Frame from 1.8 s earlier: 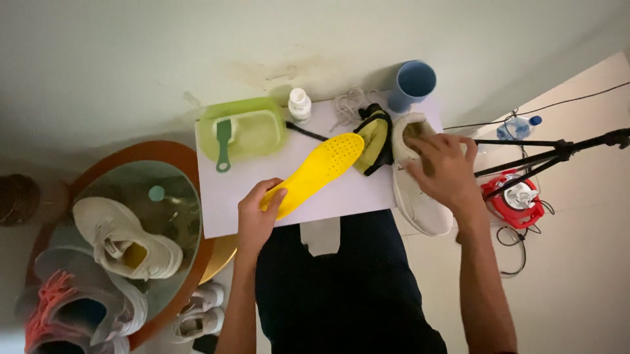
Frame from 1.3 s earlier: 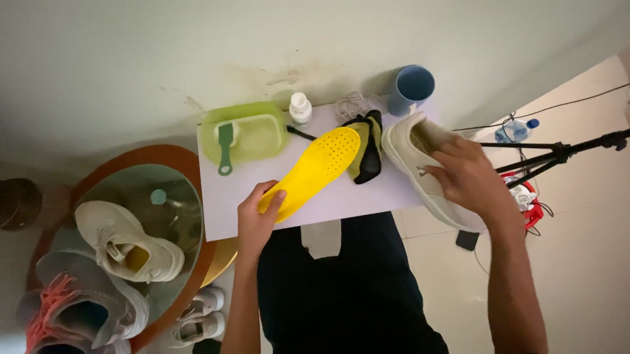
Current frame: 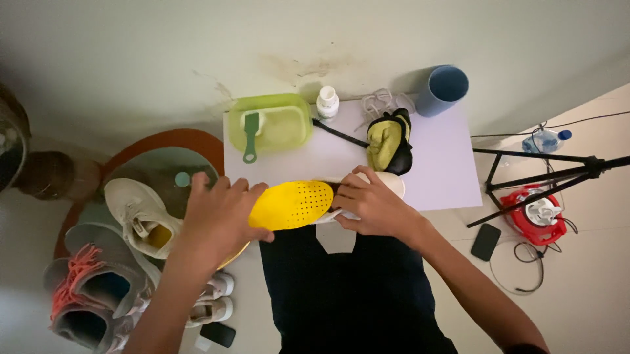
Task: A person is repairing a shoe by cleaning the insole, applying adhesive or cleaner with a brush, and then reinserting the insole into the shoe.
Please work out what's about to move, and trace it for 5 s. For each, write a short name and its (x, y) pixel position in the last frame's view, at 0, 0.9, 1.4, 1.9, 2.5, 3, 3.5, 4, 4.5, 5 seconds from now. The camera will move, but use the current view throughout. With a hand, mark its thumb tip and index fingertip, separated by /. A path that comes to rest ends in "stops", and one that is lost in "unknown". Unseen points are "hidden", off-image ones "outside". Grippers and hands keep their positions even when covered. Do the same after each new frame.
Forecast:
yellow insole: (285, 206) (299, 200) (324, 197) (332, 197) (312, 199) (309, 199) (310, 199) (316, 201) (312, 196) (329, 191)
left hand: (269, 230)/(266, 190) (334, 209)/(334, 188) (309, 216)/(316, 181) (330, 213)/(338, 171) (308, 218)/(299, 184) (309, 218)/(299, 182) (305, 216)/(296, 185) (288, 205)/(288, 203) (305, 200)/(298, 177) (304, 203)/(302, 180)
right hand: (332, 214)/(335, 208) (358, 191)/(350, 191) (367, 181)/(358, 183) (365, 187)/(357, 185) (305, 212)/(305, 188) (317, 207)/(315, 207) (323, 208)/(317, 205) (332, 201)/(322, 197) (310, 240)/(309, 214) (320, 225)/(309, 208)

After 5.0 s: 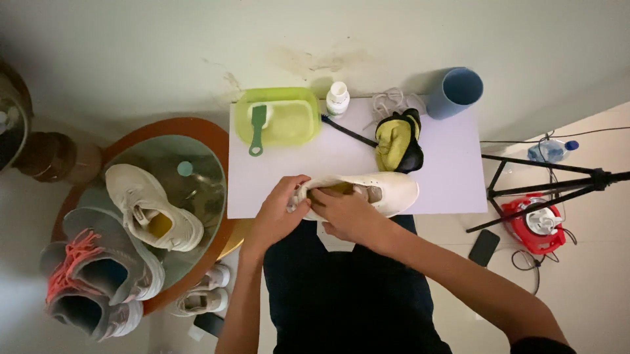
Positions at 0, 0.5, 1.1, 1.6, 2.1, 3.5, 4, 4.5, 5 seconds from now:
yellow insole: (335, 189) (327, 194) (341, 199) (332, 197) (322, 203) hidden hidden hidden hidden
white unlaced sneaker: (358, 195) (360, 191) (365, 198) (360, 194) (354, 197) (349, 160) (365, 172) (391, 173) (403, 177)
left hand: (310, 199)/(309, 177) (309, 193)/(313, 177) (360, 204)/(348, 196) (341, 194)/(345, 189) (323, 214)/(313, 182) (336, 201)/(313, 157) (344, 202)/(331, 170) (356, 148)/(367, 125) (350, 161)/(346, 166)
right hand: (323, 222)/(313, 205) (327, 222)/(337, 213) (358, 183)/(351, 179) (353, 217)/(352, 171) (351, 213)/(346, 191) (370, 158)/(398, 119) (371, 171)/(376, 146) (403, 167)/(393, 151) (417, 177)/(403, 151)

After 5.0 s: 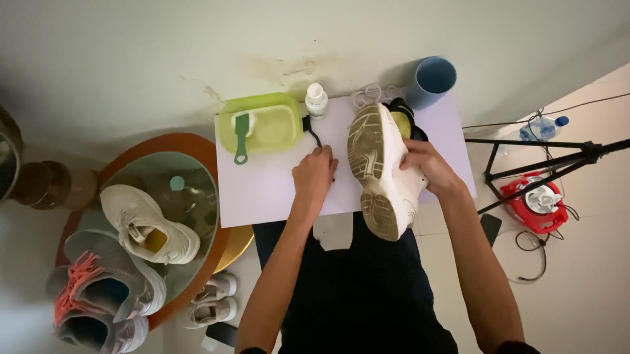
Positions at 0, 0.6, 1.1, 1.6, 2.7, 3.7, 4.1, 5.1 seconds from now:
white unlaced sneaker: (385, 171) (358, 180) (351, 178) (343, 185) (338, 182) stops
black toothbrush: (318, 143) (257, 157) (269, 144) (260, 148) (268, 177) (265, 171) (248, 168) (253, 170)
left hand: (333, 161)/(330, 165) (257, 170)/(263, 158) (274, 153)/(274, 145) (262, 161)/(263, 152) (262, 167)/(260, 179) (263, 163)/(265, 180) (235, 165)/(233, 182) (250, 164)/(249, 185)
right hand: (398, 169)/(383, 145) (360, 169)/(347, 149) (348, 161)/(349, 147) (335, 171)/(331, 163) (325, 159)/(341, 161) stops

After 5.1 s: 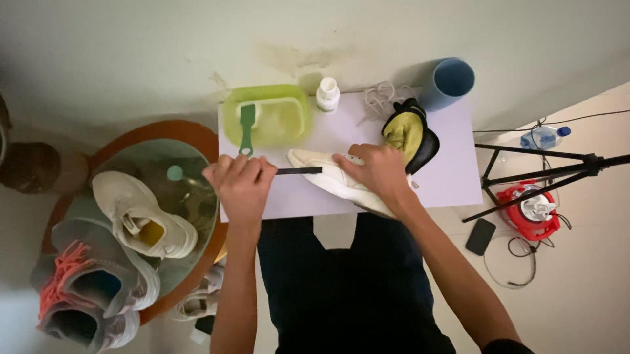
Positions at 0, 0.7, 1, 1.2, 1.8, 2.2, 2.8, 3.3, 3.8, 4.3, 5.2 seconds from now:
black toothbrush: (283, 171) (310, 183) (326, 193) (331, 199) (323, 191) (348, 203) (347, 201) (305, 178) (307, 181) (271, 169) (290, 180)
left hand: (259, 159)/(257, 181) (291, 167)/(292, 184) (311, 176)/(310, 194) (316, 189)/(315, 206) (302, 188)/(306, 207) (326, 192)/(325, 214) (326, 188)/(323, 212) (278, 163)/(279, 186) (286, 167)/(285, 186) (243, 169)/(248, 190) (259, 173)/(264, 197)
right hand: (339, 157)/(352, 158) (340, 156)/(354, 160) (343, 157)/(355, 157) (367, 159)/(370, 141) (366, 159)/(375, 158) (365, 160)/(370, 157) (366, 159)/(372, 158) (367, 159)/(373, 158) (365, 161)/(369, 157) (363, 165)/(368, 160) (361, 167)/(369, 161)

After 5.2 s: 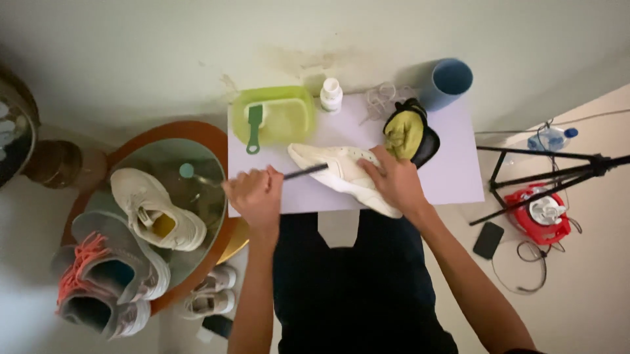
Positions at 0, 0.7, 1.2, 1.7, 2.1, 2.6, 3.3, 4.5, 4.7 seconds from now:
black toothbrush: (293, 174) (326, 199) (340, 204) (348, 205) (338, 203) (356, 204) (333, 191) (373, 213) (333, 191)
left hand: (264, 167)/(268, 190) (302, 187)/(305, 212) (322, 186)/(317, 206) (334, 184)/(329, 205) (319, 186)/(316, 206) (341, 188)/(341, 202) (313, 176)/(311, 195) (364, 194)/(358, 212) (312, 180)/(310, 194)
right hand: (363, 163)/(370, 157) (365, 163)/(372, 164) (362, 167)/(368, 161) (361, 165)/(369, 161) (362, 165)/(369, 162) (365, 166)/(367, 164) (367, 164)/(369, 172) (367, 162)/(370, 167) (370, 162)/(375, 167)

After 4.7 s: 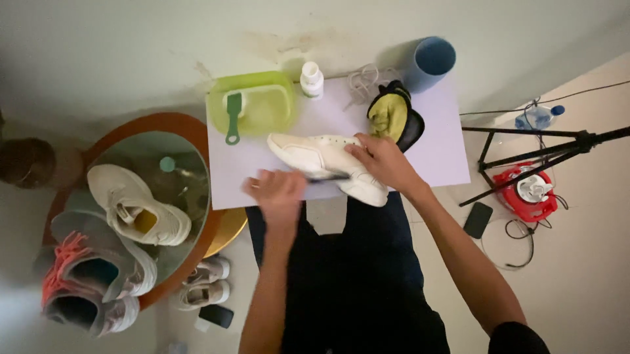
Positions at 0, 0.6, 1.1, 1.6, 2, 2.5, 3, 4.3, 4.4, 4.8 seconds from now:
white unlaced sneaker: (330, 165) (341, 173) (341, 173) (337, 170) stops
black toothbrush: (315, 179) (312, 187) (326, 193) (346, 199) (351, 194) (340, 184) (338, 196) (319, 182) (333, 193) (340, 191)
left hand: (293, 169)/(292, 183) (283, 176)/(284, 197) (300, 182)/(304, 200) (316, 177)/(311, 205) (320, 174)/(318, 194) (305, 168)/(299, 196) (311, 170)/(301, 195) (289, 172)/(289, 199) (307, 181)/(309, 200) (312, 183)/(311, 208)
right hand: (351, 148)/(357, 152) (347, 147)/(362, 160) (345, 139)/(360, 156) (332, 137)/(345, 143) (324, 143)/(338, 148) (329, 143)/(341, 150) (328, 146)/(339, 152) (331, 147)/(342, 151) (332, 147)/(343, 156) (344, 147)/(349, 151)

